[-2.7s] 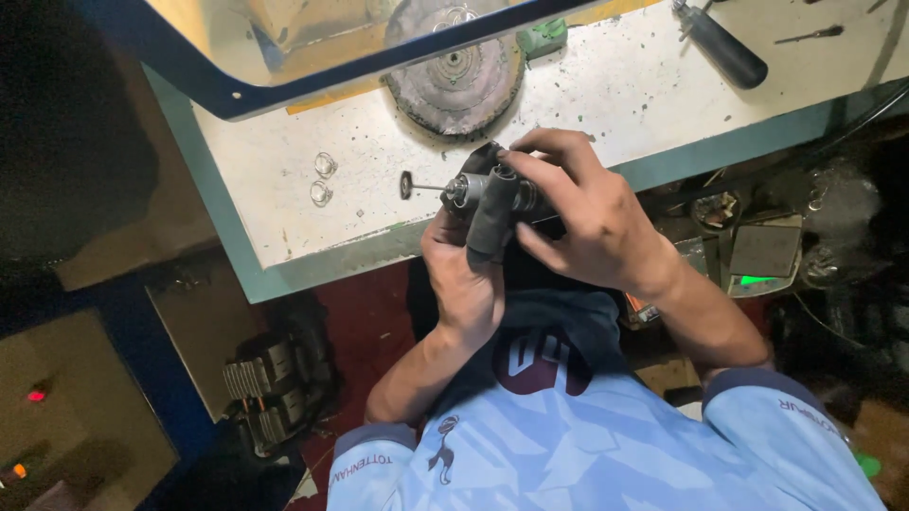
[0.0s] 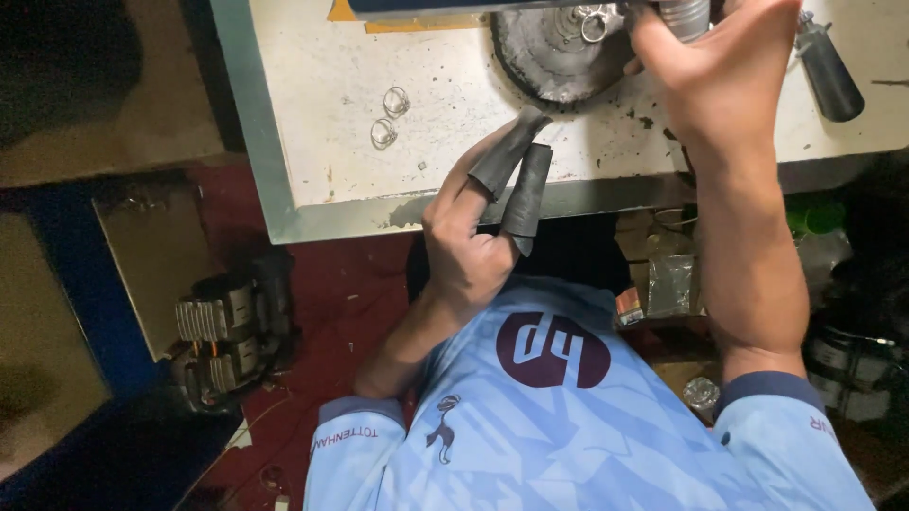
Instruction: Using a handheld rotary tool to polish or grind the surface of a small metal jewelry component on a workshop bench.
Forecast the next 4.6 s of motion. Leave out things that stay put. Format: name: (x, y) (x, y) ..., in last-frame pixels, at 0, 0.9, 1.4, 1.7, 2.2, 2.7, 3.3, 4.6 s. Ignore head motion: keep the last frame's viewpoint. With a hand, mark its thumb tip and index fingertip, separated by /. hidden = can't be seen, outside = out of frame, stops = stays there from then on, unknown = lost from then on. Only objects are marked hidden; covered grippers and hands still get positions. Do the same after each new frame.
handheld rotary tool with polishing wheel: (685, 17) (603, 67) (662, 102) (731, 86) (705, 66) (698, 68) (701, 117) (597, 121)
left hand: (530, 177)/(514, 134) (534, 116)/(544, 71) (536, 113)/(535, 104) (551, 99)/(544, 101) (551, 105)/(538, 107) (515, 119)/(526, 117) (555, 100)/(544, 88) (488, 68)/(476, 103)
right hand: (640, 2)/outside (588, 97)/(600, 44) (617, 120)/(669, 70) (724, 88)/(748, 65) (688, 79)/(728, 23) (687, 76)/(715, 54) (680, 115)/(699, 84) (591, 136)/(613, 95)

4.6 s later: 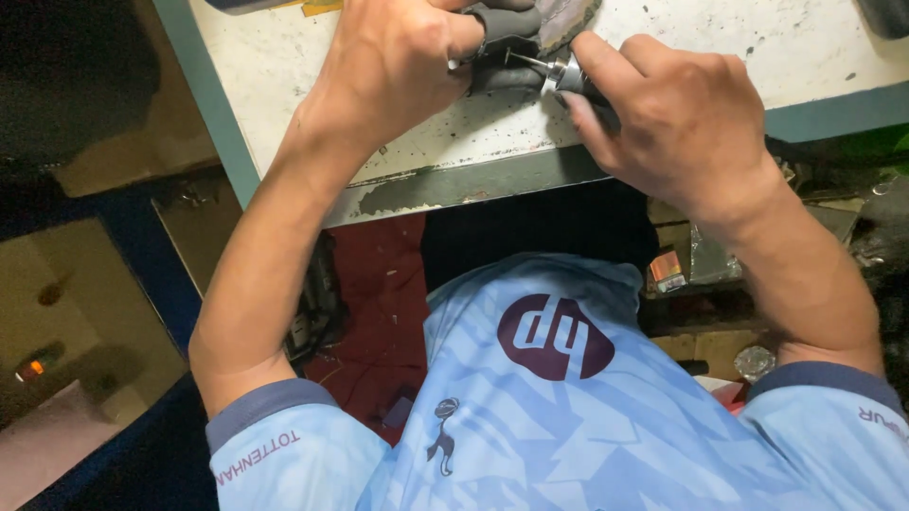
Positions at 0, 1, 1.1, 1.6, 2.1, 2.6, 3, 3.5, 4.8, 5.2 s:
left hand: (446, 34)/(432, 75) (428, 38)/(428, 74) (442, 35)/(442, 64) (482, 9)/(447, 58) (495, 32)/(452, 53) (497, 31)/(448, 57) (477, 25)/(441, 63) (474, 17)/(437, 64) (473, 13)/(450, 42) (488, 17)/(454, 40)

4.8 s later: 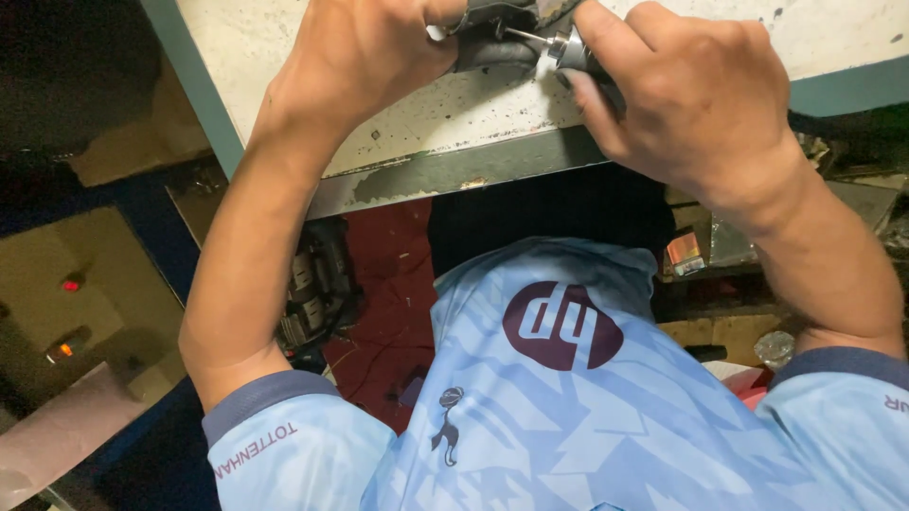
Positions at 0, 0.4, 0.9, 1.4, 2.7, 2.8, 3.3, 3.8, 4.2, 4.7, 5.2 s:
small silver ring: (494, 28) (492, 28) (487, 28) (480, 27) stops
left hand: outside/(425, 20) outside/(432, 18) (432, 23)/(412, 42) (475, 15)/(441, 32) (482, 33)/(452, 27) (471, 31)/(447, 30) (470, 24)/(445, 28) (477, 27)/(461, 16) (480, 27)/(455, 18) (470, 17)/(442, 22) (468, 10)/(430, 23)
right hand: (575, 69)/(596, 20) (571, 64)/(592, 17) (559, 69)/(587, 25) (560, 75)/(575, 13) (554, 71)/(572, 16) (555, 72)/(573, 18) (559, 66)/(568, 3) (560, 68)/(572, 8) (560, 69)/(572, 10) stops

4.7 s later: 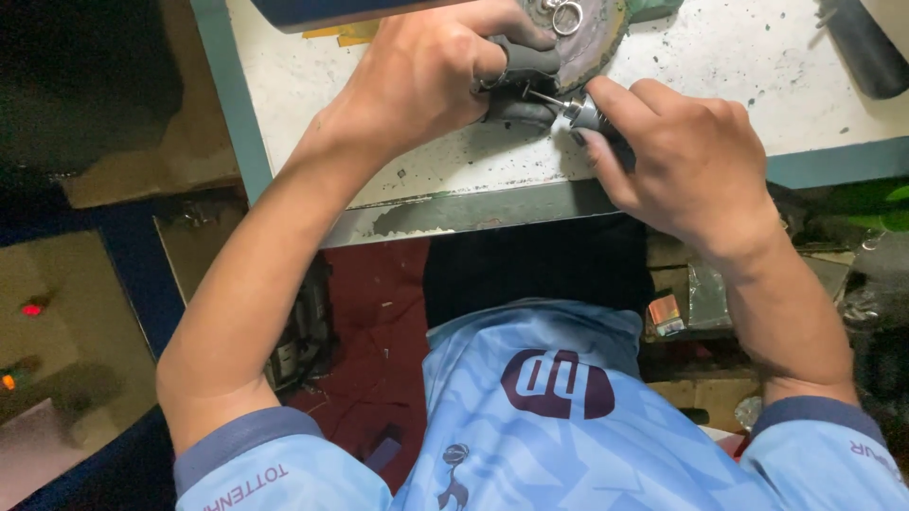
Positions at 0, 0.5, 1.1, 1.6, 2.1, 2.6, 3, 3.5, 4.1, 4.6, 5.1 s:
handheld rotary tool with polishing wheel: (592, 116) (592, 114) (593, 117) (624, 132) (583, 115) (593, 117) (590, 116) (589, 114) (583, 115) (614, 126) (683, 135)
small silver ring: (523, 87) (523, 88) (523, 87) (526, 85) (521, 83) (524, 86) (522, 85) (525, 86) (521, 85) (524, 84) (483, 108)
left hand: (515, 84)/(493, 84) (513, 78)/(481, 85) (502, 74)/(499, 67) (465, 60)/(460, 84) (472, 74)/(471, 82) (496, 58)/(466, 82) (502, 72)/(471, 83) (502, 68)/(463, 85) (479, 71)/(467, 82) (456, 75)/(456, 88) (431, 112)/(408, 146)
right hand: (588, 133)/(599, 85) (587, 131)/(601, 91) (587, 135)/(607, 99) (613, 147)/(629, 112) (579, 132)/(596, 94) (585, 131)/(599, 91) (583, 130)/(598, 89) (580, 130)/(601, 93) (577, 131)/(601, 94) (606, 137)/(620, 110) (658, 142)/(660, 119)

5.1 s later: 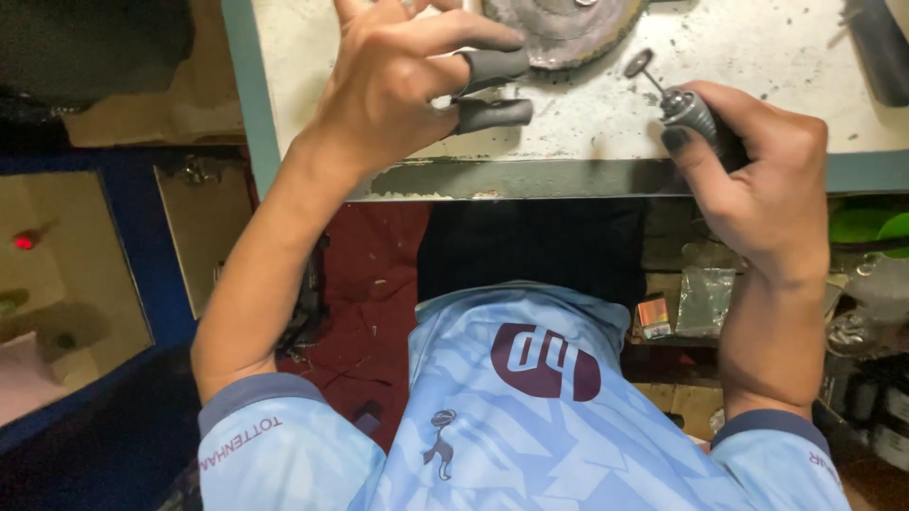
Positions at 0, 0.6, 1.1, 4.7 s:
handheld rotary tool with polishing wheel: (693, 121) (698, 120) (696, 124) (661, 44)
small silver ring: (479, 67) (403, 83) stops
left hand: (442, 70)/(414, 101) (323, 87)/(319, 98) (468, 173)/(409, 104) (509, 108)/(527, 91)
right hand: (667, 126)/(672, 103) (676, 128)/(683, 97) (679, 134)/(687, 99) (615, 34)/(639, 24)

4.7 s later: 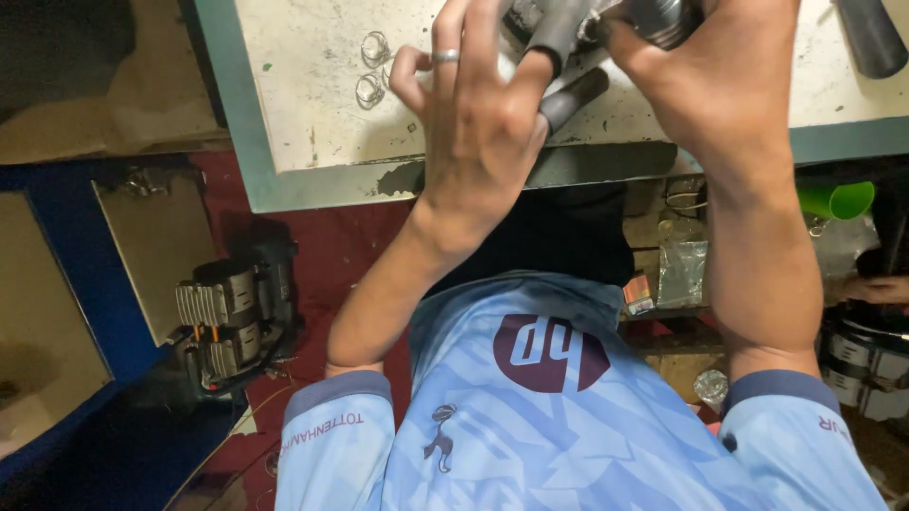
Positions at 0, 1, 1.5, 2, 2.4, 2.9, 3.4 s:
handheld rotary tool with polishing wheel: (660, 20) (757, 39) (726, 18) (721, 28) (738, 32) (639, 92) (617, 83)
small silver ring: (591, 30) (558, 50) (560, 52) (556, 52) (555, 52) stops
left hand: (504, 94)/(526, 74) (522, 72)/(528, 78) (510, 77)/(528, 67) (511, 72)/(518, 74) (508, 67)/(522, 65) (454, 49)/(476, 78) (491, 49)/(485, 81)
right hand: (612, 12)/outside (745, 52)/(776, 1) (719, 19)/(743, 32) (717, 20)/(738, 32) (728, 16)/(746, 69) (628, 106)/(640, 60) (610, 99)/(624, 50)

